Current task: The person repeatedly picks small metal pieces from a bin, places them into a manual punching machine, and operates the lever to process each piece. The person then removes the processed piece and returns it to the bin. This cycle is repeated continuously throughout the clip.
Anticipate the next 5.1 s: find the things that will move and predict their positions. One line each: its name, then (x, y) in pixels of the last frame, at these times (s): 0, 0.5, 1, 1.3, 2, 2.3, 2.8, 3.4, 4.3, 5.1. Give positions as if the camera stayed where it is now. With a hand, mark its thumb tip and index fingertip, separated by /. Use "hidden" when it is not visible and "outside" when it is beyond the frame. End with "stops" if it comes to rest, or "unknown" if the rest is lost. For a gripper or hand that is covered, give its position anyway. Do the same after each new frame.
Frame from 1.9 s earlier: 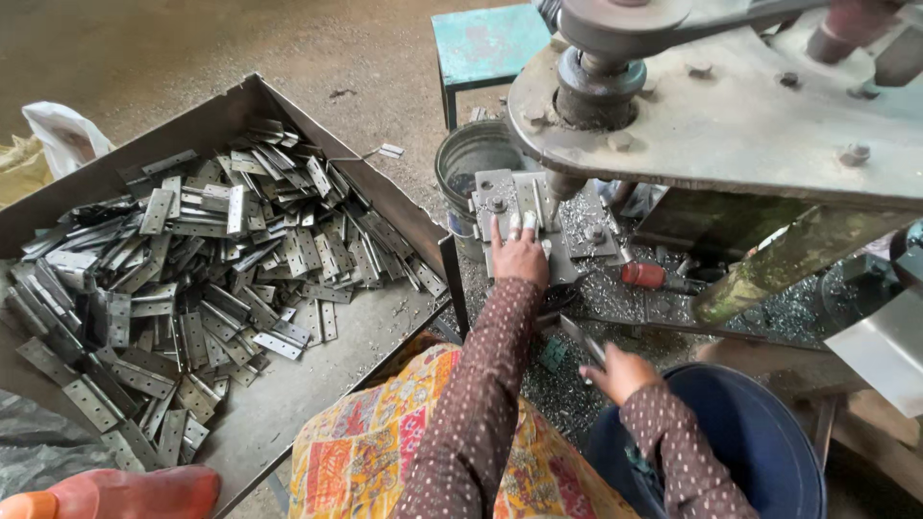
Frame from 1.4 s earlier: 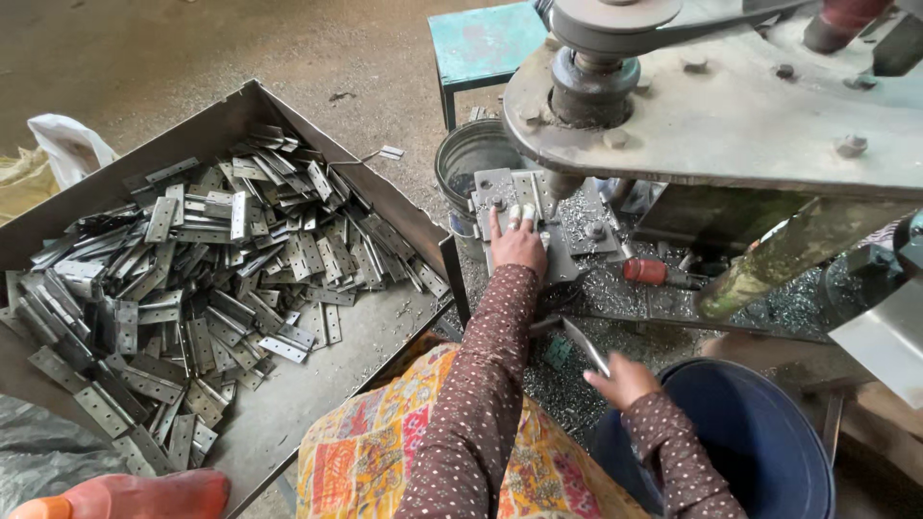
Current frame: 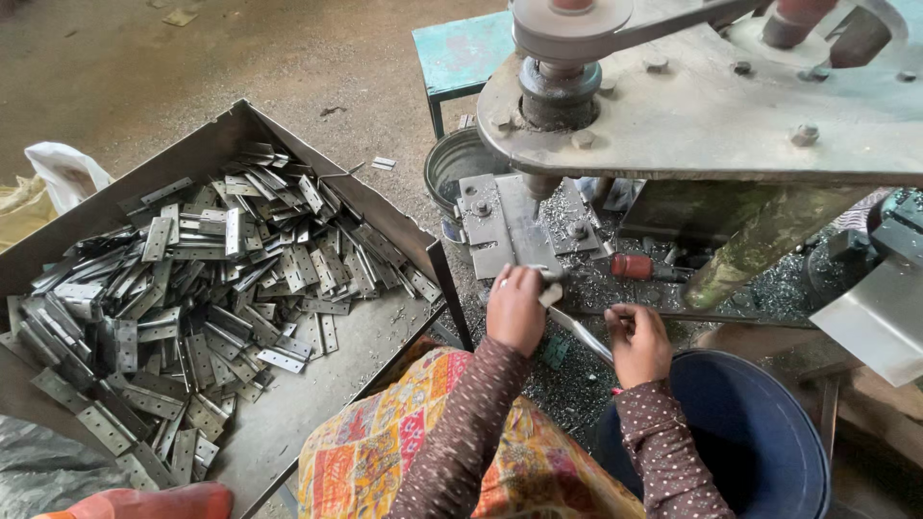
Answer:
metal machine lever: (575, 329) (573, 326) (573, 331) (574, 333) (569, 330) (570, 343) (570, 353) (571, 357) (592, 315) (573, 332)
steel hinge: (537, 271) (517, 232) (525, 259) (527, 240) (518, 228) (516, 218) (515, 216) (514, 207) (519, 198) (519, 198)
steel hinge: (286, 355) (286, 355) (286, 355) (286, 355) (286, 355) (286, 355) (286, 355) (286, 355) (274, 342) (477, 282)
left hand: (539, 287)/(535, 279) (525, 240)/(522, 230) (537, 293)/(517, 268) (531, 268)/(525, 251) (530, 260)/(527, 255) (529, 265)/(524, 264) (526, 254)/(523, 255) (527, 251)/(526, 252) (300, 350)/(274, 353) (473, 311)/(466, 280)
right hand: (607, 312)/(618, 309) (606, 316)/(616, 315) (603, 316)/(610, 315) (600, 322)/(608, 323) (584, 372)/(602, 360) (578, 380)/(594, 365) (577, 377)/(594, 372) (578, 381)/(594, 380) (612, 352)/(630, 344) (581, 359)/(605, 351)

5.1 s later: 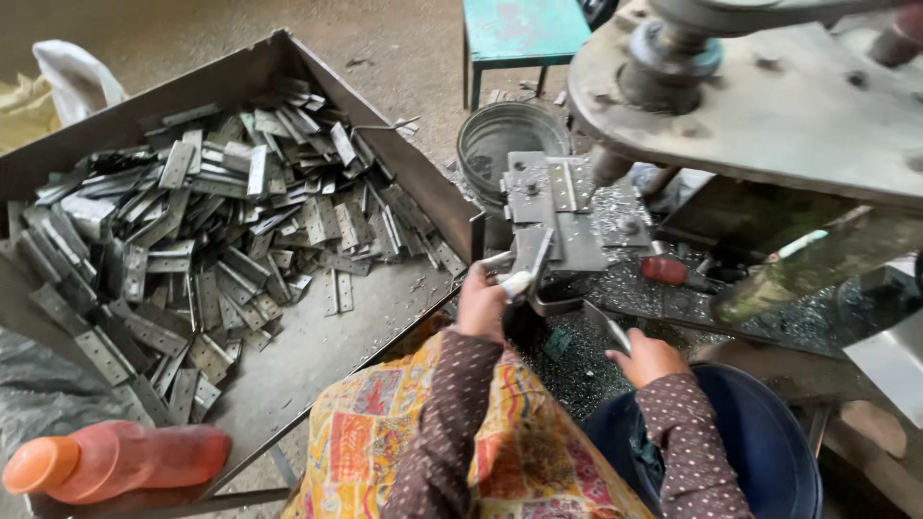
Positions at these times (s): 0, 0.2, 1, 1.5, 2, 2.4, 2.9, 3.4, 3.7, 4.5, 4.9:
metal machine lever: (603, 324) (606, 328) (605, 329) (602, 323) (598, 345) (594, 346) (596, 347) (602, 332) (597, 342) (618, 322) (621, 324)
steel hinge: (534, 259) (592, 251) (593, 224) (591, 228) (586, 231) (580, 216) (575, 199) (580, 187) (582, 181) (618, 231) (578, 238)
left hand: (510, 290)/(505, 256) (557, 286)/(542, 262) (579, 255)/(574, 243) (579, 257)/(569, 253) (579, 259)/(568, 252) (575, 241)/(565, 234) (574, 229)/(562, 228) (573, 228)/(565, 228) (574, 227)/(565, 226) (598, 249)/(598, 243) (555, 258)/(540, 232)
right hand: (609, 352)/(633, 347) (610, 356)/(632, 350) (609, 360)/(626, 358) (601, 356)/(627, 353) (601, 375)/(620, 374) (598, 372)/(618, 372) (600, 368)/(619, 364) (605, 363)/(629, 365) (599, 372)/(616, 368) (645, 318)/(658, 313) (645, 320)/(654, 318)

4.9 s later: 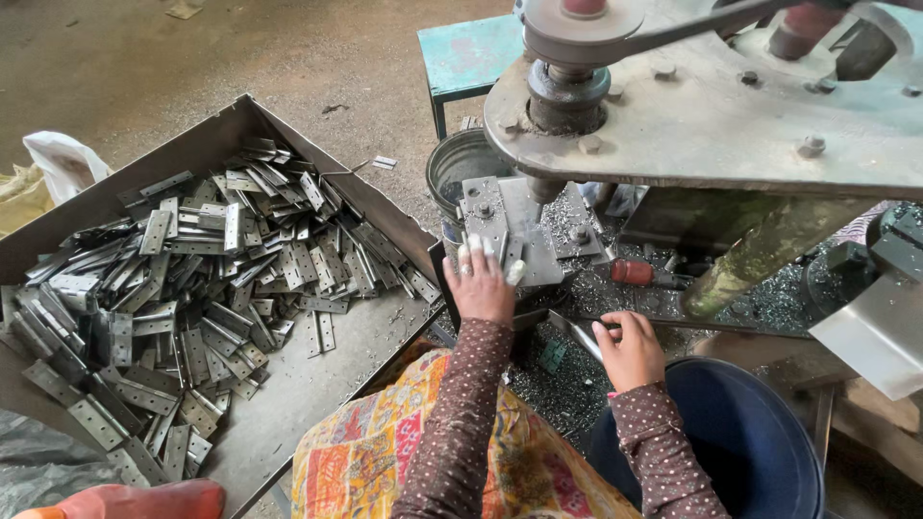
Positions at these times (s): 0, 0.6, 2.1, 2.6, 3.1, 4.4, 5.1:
metal machine lever: (575, 333) (567, 340) (569, 343) (567, 357) (569, 342) (587, 316) (582, 319)
steel hinge: (508, 257) (528, 243) (515, 219) (517, 219) (517, 204) stops
steel hinge: (320, 332) (320, 332) (320, 332) (320, 332) (320, 332) (354, 335) (337, 353)
left hand: (508, 276)/(492, 252) (542, 263)/(523, 249) (530, 253)/(525, 255) (528, 251)/(521, 257) (533, 249)/(529, 254) (356, 332)/(353, 330) (345, 347)/(346, 340)
right hand: (597, 327)/(606, 323) (574, 365)/(599, 351) (576, 381)/(596, 365) (576, 380)/(593, 371) (576, 371)/(595, 368) (603, 355)/(621, 354) (596, 354)/(618, 356)

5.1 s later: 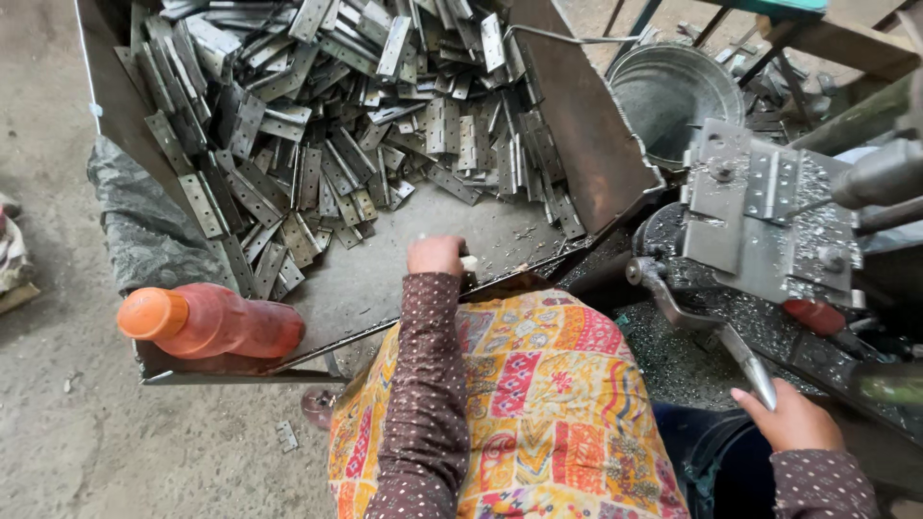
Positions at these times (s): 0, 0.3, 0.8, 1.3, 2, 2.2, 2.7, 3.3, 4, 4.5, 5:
metal machine lever: (736, 346) (723, 356) (729, 366) (728, 367) (718, 358) (700, 377) (709, 368) (712, 360) (761, 376) (760, 374) (751, 373)
steel hinge: (464, 270) (519, 258) (775, 284) (764, 255) (752, 237) (746, 231) (741, 213) (754, 191) (767, 285) (765, 254) (734, 266)
left hand: (460, 260)/(463, 253) (493, 246)/(490, 222) (760, 306)/(716, 266) (736, 289)/(729, 273) (736, 282)/(714, 283) (750, 258)/(734, 248) (732, 252)/(721, 251) (736, 252)/(722, 254) (753, 344)/(755, 322) (795, 287)/(793, 279) (720, 309)/(714, 276)
right hand: (739, 392)/(758, 402) (719, 395)/(748, 396) (725, 399)/(753, 396) (721, 403)/(751, 402) (707, 396)/(736, 404) (702, 403)/(722, 405) (702, 400)/(723, 405) (702, 395)/(727, 400) (789, 386)/(808, 381) (794, 385)/(822, 380) (784, 387)/(803, 383)

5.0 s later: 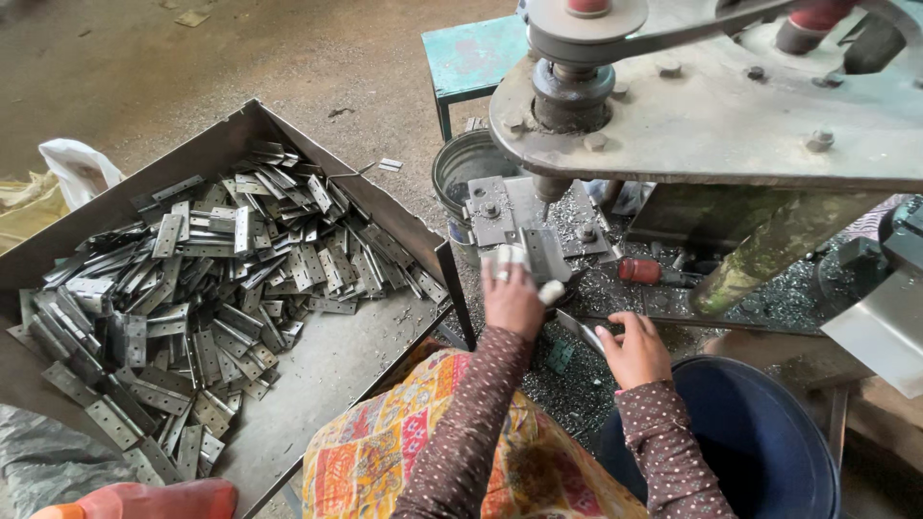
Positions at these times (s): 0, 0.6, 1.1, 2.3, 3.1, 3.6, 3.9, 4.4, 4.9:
metal machine lever: (578, 329) (573, 357) (578, 336) (579, 327) (597, 328) (596, 328) (594, 325) (576, 331) (578, 335)
steel hinge: (544, 255) (532, 244) (525, 224) (524, 202) (521, 195) stops
steel hinge: hidden hidden hidden hidden hidden (364, 253) (361, 257) (497, 268) (536, 244)
left hand: (535, 292)/(523, 270) (537, 271)/(532, 266) (540, 260)/(533, 261) (534, 258)/(532, 260) (433, 334)/(418, 319) (372, 264)/(366, 241) (357, 262)/(357, 254) (513, 288)/(511, 270) (541, 275)/(535, 265)
right hand: (601, 328)/(615, 319) (579, 385)/(599, 378) (585, 374)/(602, 358) (586, 367)/(611, 360) (612, 364)/(639, 353) (611, 362)/(633, 349) (608, 360)/(633, 350) (588, 362)/(612, 355) (586, 375)/(611, 359)

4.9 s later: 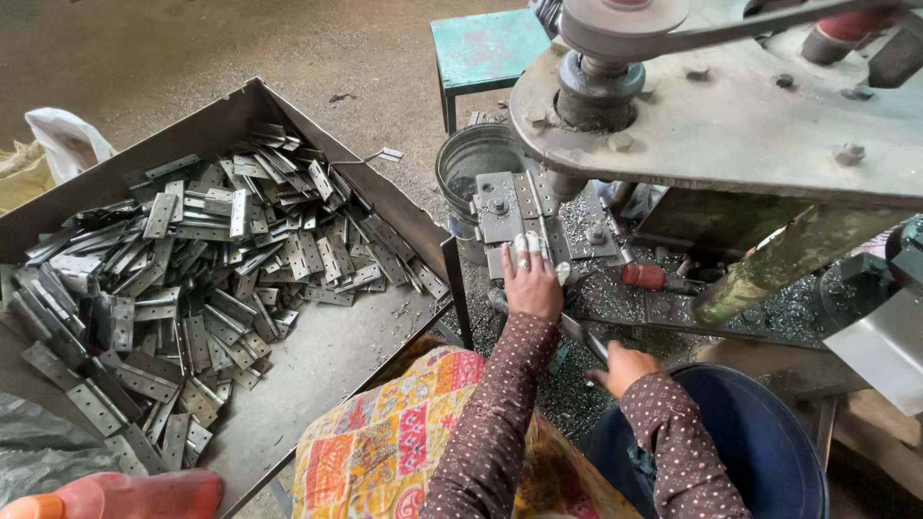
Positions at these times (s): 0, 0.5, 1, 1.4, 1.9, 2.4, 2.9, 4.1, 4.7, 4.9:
metal machine lever: (583, 334) (583, 345) (579, 353) (580, 334) (580, 336) (580, 339) (581, 321) (579, 330) (580, 337) (576, 356)
steel hinge: (544, 242) (544, 230) (536, 225) (530, 214) (531, 204) (528, 202) (559, 274) (539, 245) stops
left hand: (548, 273)/(541, 263) (544, 270)/(539, 264) (543, 253)/(535, 247) (540, 254)/(535, 255) (542, 253)/(537, 256) (538, 244)/(533, 244) (552, 293)/(547, 277) (545, 278)/(538, 279) (543, 273)/(537, 272) (540, 271)/(536, 269)
right hand: (590, 374)/(615, 360) (588, 383)/(605, 381) (587, 378)/(607, 367) (588, 369)/(610, 370) (588, 370)/(615, 370) (587, 367)/(607, 371) (599, 330)/(608, 327) (593, 344)/(604, 341) (583, 373)/(606, 365) (582, 384)/(599, 379)

